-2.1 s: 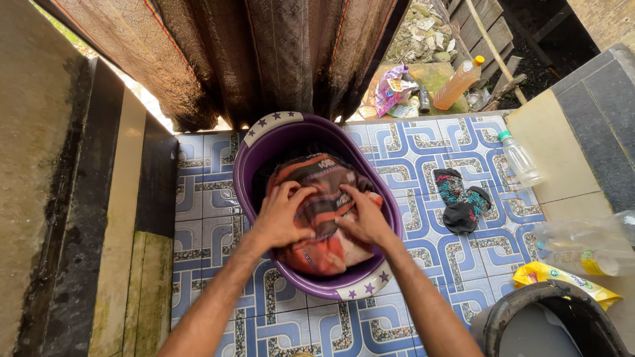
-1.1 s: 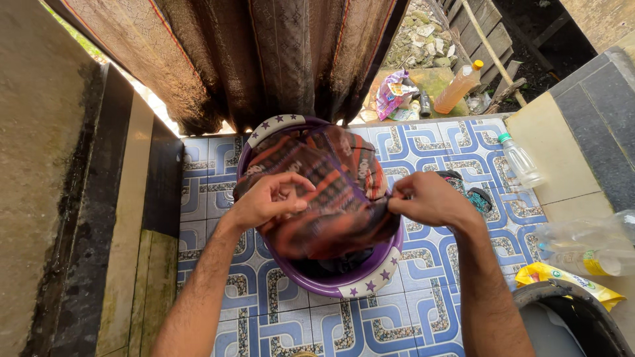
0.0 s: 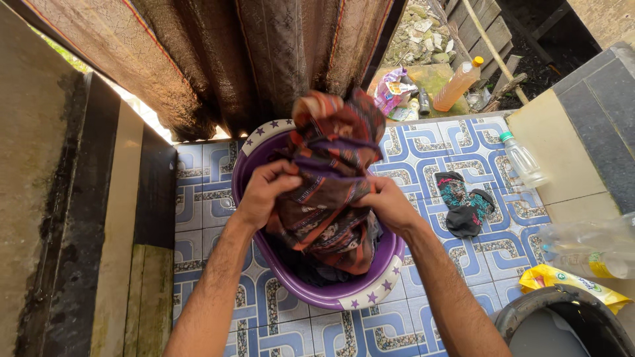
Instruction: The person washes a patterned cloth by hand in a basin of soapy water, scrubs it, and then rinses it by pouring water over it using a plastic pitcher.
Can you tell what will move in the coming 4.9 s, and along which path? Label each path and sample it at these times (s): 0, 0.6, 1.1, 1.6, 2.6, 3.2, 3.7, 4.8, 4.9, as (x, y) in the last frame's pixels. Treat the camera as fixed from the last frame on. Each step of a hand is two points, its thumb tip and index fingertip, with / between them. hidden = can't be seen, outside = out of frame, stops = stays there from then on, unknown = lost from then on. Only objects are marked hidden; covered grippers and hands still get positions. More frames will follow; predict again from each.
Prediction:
red and brown patterned cloth: (329, 183) (318, 220) (315, 206) (317, 231) (314, 226) (319, 209) (320, 216) (374, 201) (374, 201)
left hand: (298, 186)/(299, 186) (317, 199)/(294, 165) (305, 165)/(312, 167) (293, 216)/(279, 191) (302, 182)/(292, 156) (319, 197)/(304, 163) (325, 179)/(323, 149) (501, 298)/(489, 271) (518, 313)/(497, 278)
right hand: (356, 207)/(346, 190) (325, 194)/(336, 178) (354, 150)/(342, 148) (346, 226)/(347, 202) (338, 195)/(351, 162) (340, 216)/(334, 188) (334, 235)/(346, 184) (499, 355)/(524, 321) outside

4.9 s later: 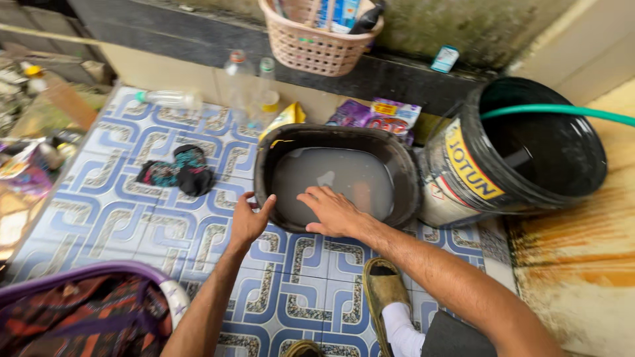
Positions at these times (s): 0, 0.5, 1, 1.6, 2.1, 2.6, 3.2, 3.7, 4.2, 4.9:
black oval basin: (337, 178) (339, 181) (341, 176) (345, 168) (341, 170) (341, 170) (336, 173) (338, 168) (363, 153) (375, 147)
pink scrub brush: (362, 195) (362, 195) (362, 195) (365, 166) (445, 209) (428, 229) (428, 235) stops
left hand: (271, 199)/(248, 195) (266, 184)/(252, 189) (279, 195)/(254, 190) (330, 196)/(326, 181) (402, 236)/(400, 231) (395, 232)/(390, 230) (275, 200)/(264, 203) (289, 194)/(278, 189) (336, 161)/(326, 163) (358, 152)/(347, 159)
right hand: (310, 232)/(299, 198) (364, 239)/(358, 226) (360, 206)/(372, 192) (367, 182)/(372, 160) (454, 227)/(449, 202) (437, 238)/(435, 227) (363, 226)/(360, 209) (368, 222)/(361, 216) (387, 217)/(377, 206) (384, 216)/(381, 204)

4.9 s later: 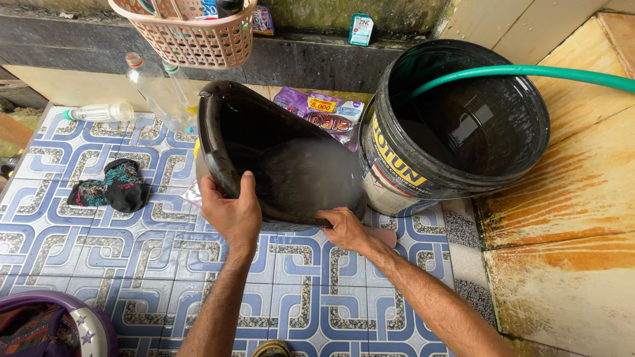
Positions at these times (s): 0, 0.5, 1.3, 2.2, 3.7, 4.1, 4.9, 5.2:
black oval basin: (281, 159) (283, 153) (298, 141) (309, 167) (320, 175) (302, 174) (281, 184) (273, 194)
pink plastic pitcher: hidden hidden hidden outside (450, 119) (426, 125) (412, 87) (319, 124)
left hand: (246, 172)/(234, 183) (257, 167)/(245, 179) (317, 159)/(295, 166) (434, 200)/(428, 183) (366, 134)/(356, 120) (287, 137)/(275, 107) (225, 147)/(206, 121) (218, 153)/(190, 136)
right hand: (321, 229)/(317, 216) (323, 226)/(318, 213) (321, 223)/(323, 219) (468, 197)/(478, 179) (449, 116)/(480, 92) (419, 154)/(419, 155) (439, 107)/(446, 124) (350, 140)/(367, 156)

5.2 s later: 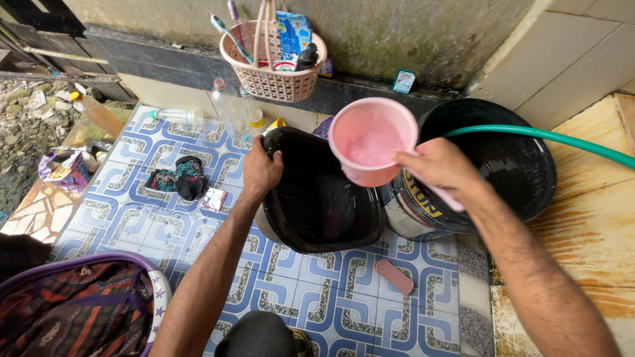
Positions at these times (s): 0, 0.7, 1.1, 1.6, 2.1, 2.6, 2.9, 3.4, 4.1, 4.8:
black oval basin: (319, 193) (317, 197) (321, 196) (308, 186) (306, 182) (309, 181) (313, 178) (334, 166) (375, 160) (335, 161)
pink plastic pitcher: (374, 141) (315, 130) (327, 120) (337, 110) (346, 118) (357, 127) (375, 115) (440, 106) (471, 151) (454, 144)
left hand: (279, 152)/(258, 135) (279, 154)/(258, 140) (285, 152)/(268, 146) (296, 145)/(287, 140) (303, 144)/(293, 137) (307, 145)/(298, 135) (323, 144)/(314, 130) (361, 142)/(358, 129) (412, 153)/(407, 140) (364, 132)/(354, 119)
right hand: (397, 157)/(409, 172) (320, 151)/(343, 157) (327, 141)/(348, 148) (339, 138)/(366, 143) (345, 149)/(370, 150) (354, 162)/(379, 162) (368, 161)/(392, 159) (424, 150)/(448, 149) (460, 186)/(463, 178) (472, 148)/(474, 166)

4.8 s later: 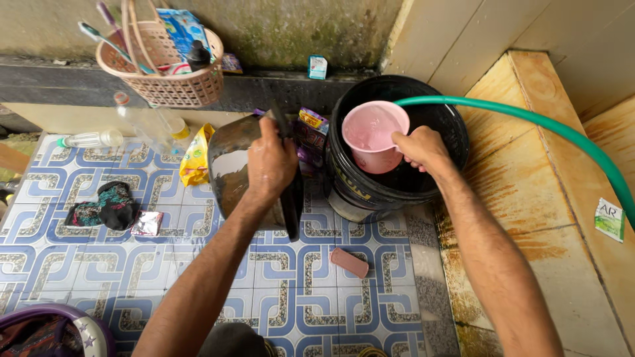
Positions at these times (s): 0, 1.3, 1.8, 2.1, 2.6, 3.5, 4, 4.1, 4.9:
black oval basin: (258, 174) (229, 229) (223, 225) (228, 222) (234, 223) (237, 210) (248, 203) (250, 201) (269, 190)
pink plastic pitcher: (376, 136) (185, 171) (240, 144) (263, 139) (200, 150) (230, 176) (285, 157) (296, 147) (393, 116)
left hand: (287, 138)/(274, 127) (153, 192)/(144, 198) (166, 183)/(157, 188) (181, 176)/(172, 180) (176, 171)/(168, 175) (196, 149)/(185, 155) (225, 142)/(211, 145) (233, 143)/(220, 144) (299, 152)/(284, 141)
right hand: (396, 137)/(402, 153) (198, 183)/(223, 179) (249, 158)/(267, 154) (266, 156)/(283, 153) (211, 172)/(239, 172) (250, 214)/(276, 204) (301, 201)/(322, 198) (310, 193)/(331, 191) (390, 160)/(413, 158)

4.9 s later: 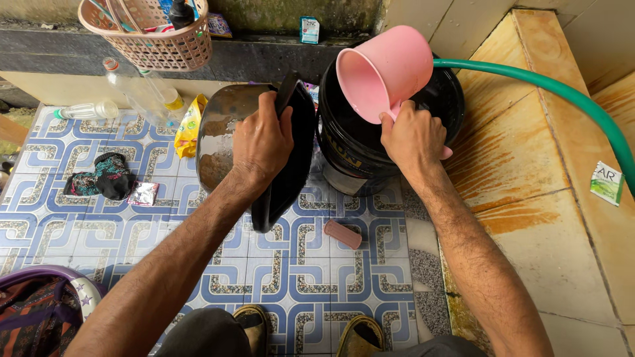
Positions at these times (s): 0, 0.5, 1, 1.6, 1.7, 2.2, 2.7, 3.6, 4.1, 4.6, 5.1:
black oval basin: (258, 149) (265, 136) (258, 168) (245, 199) (239, 201) (235, 210) (225, 196) (198, 160) (198, 160) (208, 161) (215, 146)
pink plastic pitcher: (384, 72) (405, 98) (368, 132) (360, 85) (327, 103) (239, 154) (266, 138) (211, 152) (231, 132) (253, 98) (315, 73)
left hand: (288, 109)/(272, 98) (302, 96)/(286, 85) (237, 106)/(219, 103) (203, 125)/(188, 134) (195, 128)/(180, 136) (184, 136)/(172, 144) (177, 128)/(172, 137) (170, 147)/(159, 140) (181, 145)/(166, 138) (199, 134)/(182, 126) (254, 131)/(240, 117)
right hand: (381, 119)/(404, 117) (408, 140)/(410, 132) (380, 133)/(389, 142) (396, 92)/(416, 114) (364, 107)/(384, 126) (253, 149)/(270, 156) (282, 133)/(296, 138) (225, 170)/(241, 164) (250, 159)/(259, 154) (283, 148)/(286, 135) (325, 125)/(343, 118)

